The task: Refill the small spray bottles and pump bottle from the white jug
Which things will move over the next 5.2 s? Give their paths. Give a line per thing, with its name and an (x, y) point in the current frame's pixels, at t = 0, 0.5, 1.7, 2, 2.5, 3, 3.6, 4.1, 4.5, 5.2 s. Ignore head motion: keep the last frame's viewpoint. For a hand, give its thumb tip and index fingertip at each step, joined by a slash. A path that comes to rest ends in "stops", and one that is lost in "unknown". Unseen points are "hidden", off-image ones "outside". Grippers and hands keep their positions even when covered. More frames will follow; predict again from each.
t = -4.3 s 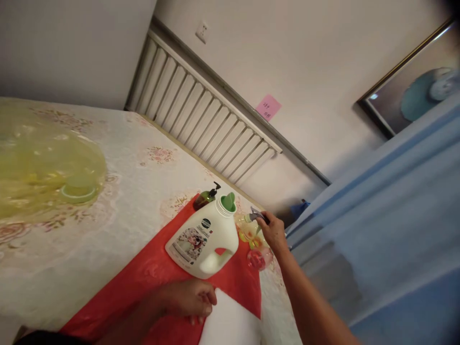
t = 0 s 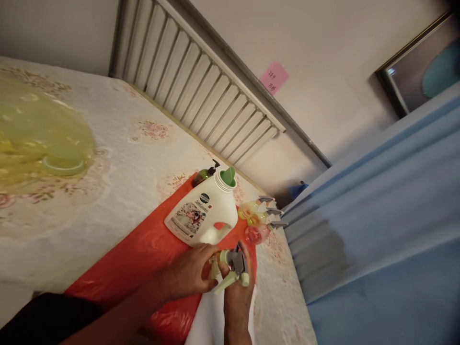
white detergent jug with green spout: (203, 211) (203, 211) (203, 211) (203, 211) (203, 211) (203, 211) (200, 205) (228, 185) (270, 241) (282, 312)
clear yellow spray bottle: (211, 266) (209, 264) (207, 259) (207, 259) (207, 259) (207, 258) (207, 257) (207, 257) (206, 256) (196, 268)
gray and pale green trigger spray head with tube: (236, 263) (263, 264) (301, 272) (284, 261) (229, 256) stops
left hand: (219, 278)/(224, 255) (210, 277)/(221, 254) (211, 270)/(220, 247) (209, 269)/(219, 246) (209, 270)/(219, 246) (209, 270)/(219, 247) (208, 272)/(218, 252) (208, 270)/(218, 249) (209, 268)/(220, 246) (210, 256)/(217, 244)
right hand: (222, 261)/(239, 242) (251, 255)/(261, 240) (288, 261)/(295, 258) (276, 254)/(289, 245) (238, 257)/(230, 240) (234, 239)/(239, 225) (215, 217)/(218, 212) (248, 193)/(252, 193) (289, 233)/(297, 239) (316, 305)/(292, 281)

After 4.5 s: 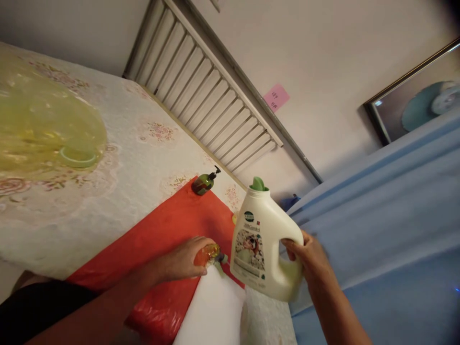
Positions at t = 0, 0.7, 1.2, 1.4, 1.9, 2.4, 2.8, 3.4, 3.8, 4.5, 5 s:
white detergent jug with green spout: (264, 244) (271, 307) (269, 310) (271, 311) (274, 310) (277, 309) (280, 308) stops
clear yellow spray bottle: (203, 256) (194, 265) stops
left hand: (206, 267)/(217, 247) (208, 256)/(215, 245) (206, 259)/(212, 250) stops
right hand: (281, 240)/(288, 245) (301, 303)/(281, 283) (298, 308)/(277, 281) (294, 307)/(275, 282) (290, 298)/(273, 276) (290, 293)/(272, 270) (290, 291)/(274, 270) (291, 290)/(274, 270) stops

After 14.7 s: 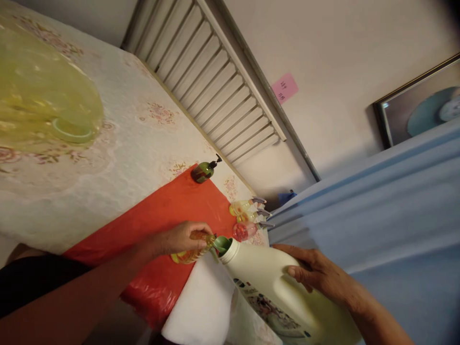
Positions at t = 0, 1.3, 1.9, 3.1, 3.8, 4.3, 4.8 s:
white detergent jug with green spout: (280, 289) (272, 292) (251, 226) (209, 196) stops
gray and pale green trigger spray head with tube: hidden hidden (217, 242) (217, 242) (233, 243) (296, 231) (255, 233)
right hand: (284, 267)/(271, 248) (283, 278)/(268, 257) (271, 234)/(271, 228) (223, 237)/(223, 228) (229, 243)/(229, 241) (276, 231)/(282, 225) (238, 231)/(240, 221)

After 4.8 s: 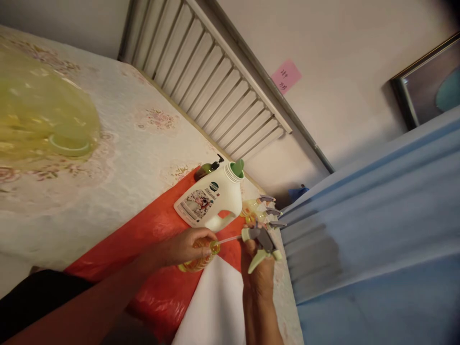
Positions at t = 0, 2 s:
gray and pale green trigger spray head with tube: (261, 241) (221, 239)
right hand: (244, 236)/(246, 224) (212, 251)/(215, 235)

